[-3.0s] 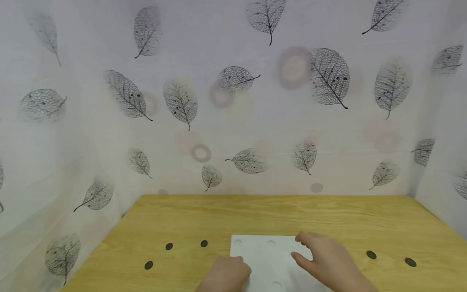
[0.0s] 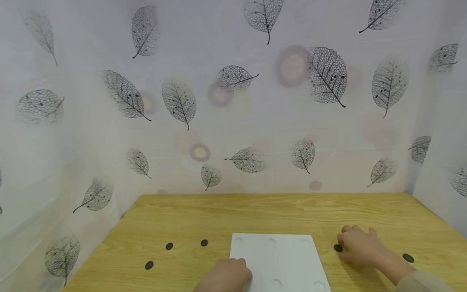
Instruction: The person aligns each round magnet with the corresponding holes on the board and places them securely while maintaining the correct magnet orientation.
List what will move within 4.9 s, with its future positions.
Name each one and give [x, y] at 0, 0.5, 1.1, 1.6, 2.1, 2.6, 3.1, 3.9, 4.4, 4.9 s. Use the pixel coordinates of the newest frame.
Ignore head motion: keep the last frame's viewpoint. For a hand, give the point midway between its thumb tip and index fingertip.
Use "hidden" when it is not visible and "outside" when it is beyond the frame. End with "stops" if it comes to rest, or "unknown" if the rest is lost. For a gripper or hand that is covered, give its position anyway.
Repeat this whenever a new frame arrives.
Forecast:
round black magnet: [338, 248] [337, 248] [337, 247] [336, 247] [326, 243] [315, 239] [306, 239] stops
right hand: [340, 253] [339, 251] [342, 250] [343, 250] [329, 247] [317, 243] [309, 242] stops

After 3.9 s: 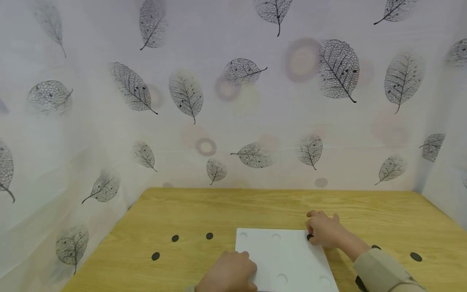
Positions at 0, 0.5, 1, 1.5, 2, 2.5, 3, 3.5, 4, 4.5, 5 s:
right hand: [312, 240] [312, 240] [313, 241] [313, 240] [313, 240] [312, 241] [312, 241] [312, 239] [315, 237] [322, 237] [332, 237]

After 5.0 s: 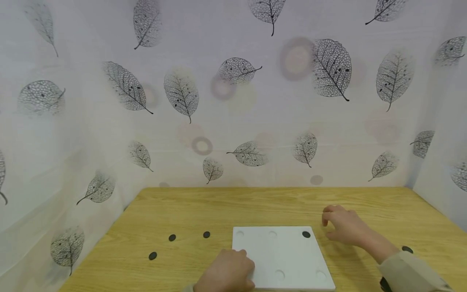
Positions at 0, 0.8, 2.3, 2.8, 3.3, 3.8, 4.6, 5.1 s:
round black magnet: [370, 242] [370, 242] [370, 242] [368, 241] [368, 241] [369, 242] [352, 248] [338, 255]
right hand: [326, 233] [344, 236] [366, 243] [368, 243] [371, 242] [375, 243] [354, 250] [339, 258]

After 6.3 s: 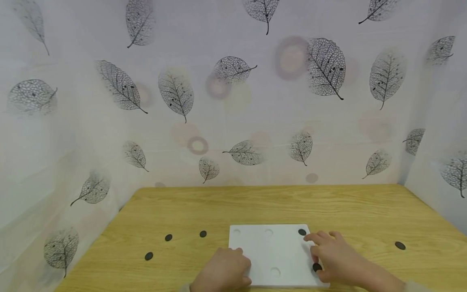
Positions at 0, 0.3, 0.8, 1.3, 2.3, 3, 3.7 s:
right hand: [319, 271] [319, 274] [318, 276] [318, 276] [319, 274] [335, 260] [360, 247]

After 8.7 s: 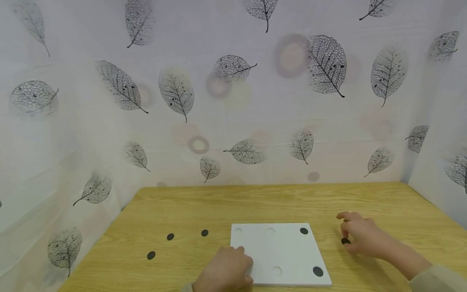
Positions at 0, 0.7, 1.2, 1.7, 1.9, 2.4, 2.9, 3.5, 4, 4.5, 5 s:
round black magnet: [346, 241] [329, 243] [312, 248] [295, 256] [289, 260] [278, 266] [277, 269] stops
right hand: [348, 245] [330, 247] [314, 252] [298, 260] [292, 262] [281, 270] [279, 273] stops

